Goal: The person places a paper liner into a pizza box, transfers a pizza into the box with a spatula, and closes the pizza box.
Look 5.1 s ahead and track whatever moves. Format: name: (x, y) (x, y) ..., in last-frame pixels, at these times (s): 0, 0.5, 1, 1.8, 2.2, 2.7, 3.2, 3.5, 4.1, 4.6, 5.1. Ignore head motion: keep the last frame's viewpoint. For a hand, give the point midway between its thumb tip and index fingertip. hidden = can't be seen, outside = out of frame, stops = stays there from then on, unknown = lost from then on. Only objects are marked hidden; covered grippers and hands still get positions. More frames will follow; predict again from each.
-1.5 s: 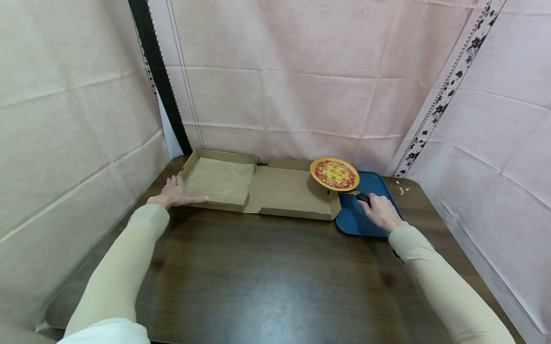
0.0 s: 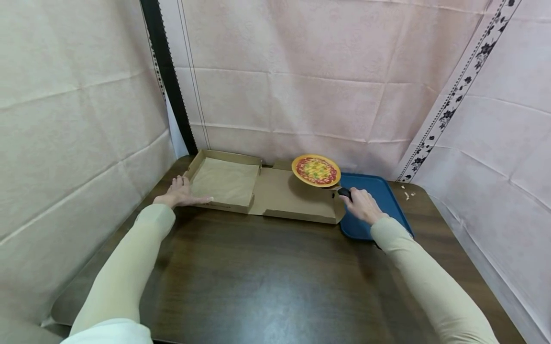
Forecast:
toy pizza: (316, 171) (308, 169) (299, 167) (289, 164) (283, 166) (276, 165) (268, 164) (260, 165) (248, 165) (239, 168) (233, 169)
metal spatula with black handle: (337, 190) (329, 188) (320, 186) (310, 180) (304, 182) (296, 181) (287, 178) (280, 180) (268, 180) (259, 182) (252, 183)
right hand: (344, 200) (336, 198) (327, 195) (316, 191) (310, 192) (303, 191) (294, 189) (287, 189) (275, 189) (265, 191) (260, 192)

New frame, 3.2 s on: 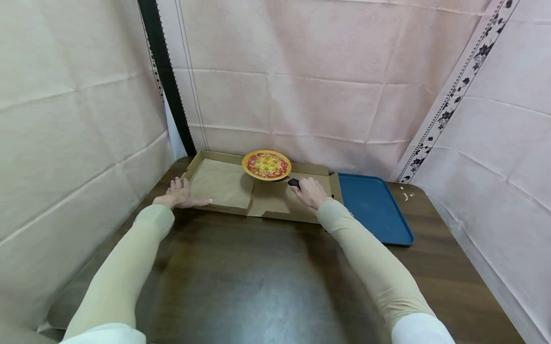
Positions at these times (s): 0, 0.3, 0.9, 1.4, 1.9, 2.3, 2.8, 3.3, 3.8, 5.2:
toy pizza: (267, 165) (260, 166) (247, 167) (238, 170) (232, 171) (227, 173) (223, 176) (220, 180) (221, 180) (225, 184)
metal spatula with black handle: (287, 180) (280, 181) (267, 181) (258, 183) (251, 184) (247, 186) (243, 188) (240, 189) (241, 188) (251, 184)
right hand: (294, 190) (286, 190) (274, 190) (264, 192) (259, 193) (254, 195) (249, 196) (246, 197) (246, 192) (262, 180)

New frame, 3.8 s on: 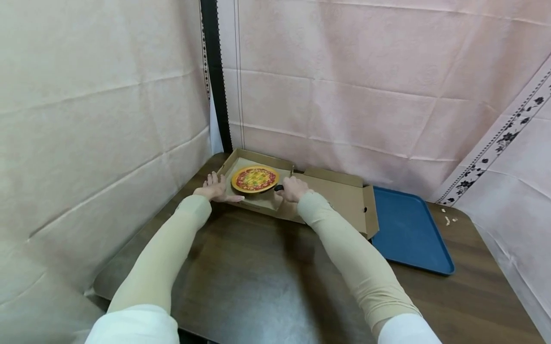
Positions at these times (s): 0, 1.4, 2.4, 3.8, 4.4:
metal spatula with black handle: (275, 189) (285, 187) (293, 192) (283, 192) (283, 192)
right hand: (279, 194) (297, 184) (305, 182) (294, 186) (296, 190)

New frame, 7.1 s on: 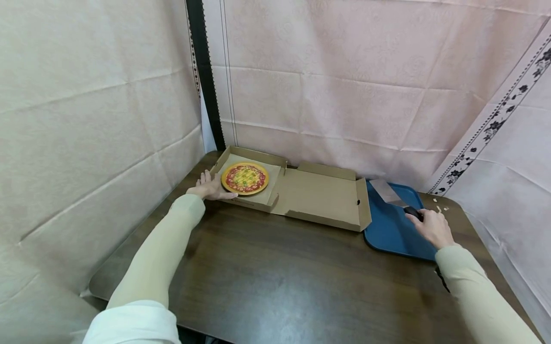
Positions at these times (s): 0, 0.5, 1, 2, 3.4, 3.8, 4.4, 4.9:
metal spatula with black handle: (399, 204) (409, 212) (414, 214) (416, 219) (416, 223) (450, 263) stops
right hand: (409, 215) (420, 224) (427, 226) (428, 230) (428, 237) (402, 210) (364, 211) (364, 188)

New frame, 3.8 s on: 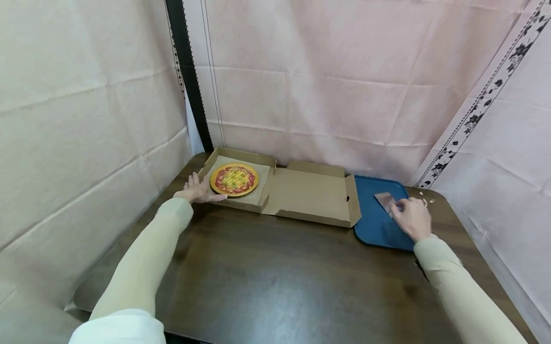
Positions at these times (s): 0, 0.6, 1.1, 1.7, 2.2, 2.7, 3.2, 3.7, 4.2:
toy pizza: (234, 180) (234, 180) (234, 180) (234, 180) (234, 180) (237, 181) (248, 186) (262, 192) (275, 198)
cardboard pizza box: (272, 189) (273, 189) (274, 185) (271, 175) (261, 172) (260, 171) (270, 176) (283, 181) (297, 184)
right hand: (390, 205) (353, 207) (353, 184) (326, 147) (301, 129) (293, 123) (307, 126) (326, 130) (340, 137)

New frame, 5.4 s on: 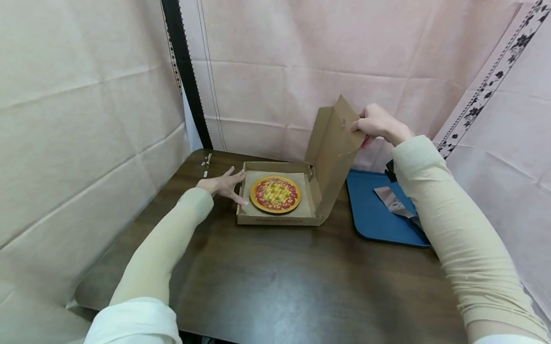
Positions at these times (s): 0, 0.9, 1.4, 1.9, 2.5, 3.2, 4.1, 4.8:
toy pizza: (275, 194) (281, 196) (283, 199) (284, 201) (285, 201) (289, 204) stops
left hand: (245, 188) (253, 196) (260, 206) (263, 188) (254, 186) (258, 198) unknown
right hand: (350, 131) (347, 120) (347, 111) (346, 113) (344, 114) (332, 112) (323, 118) (335, 114)

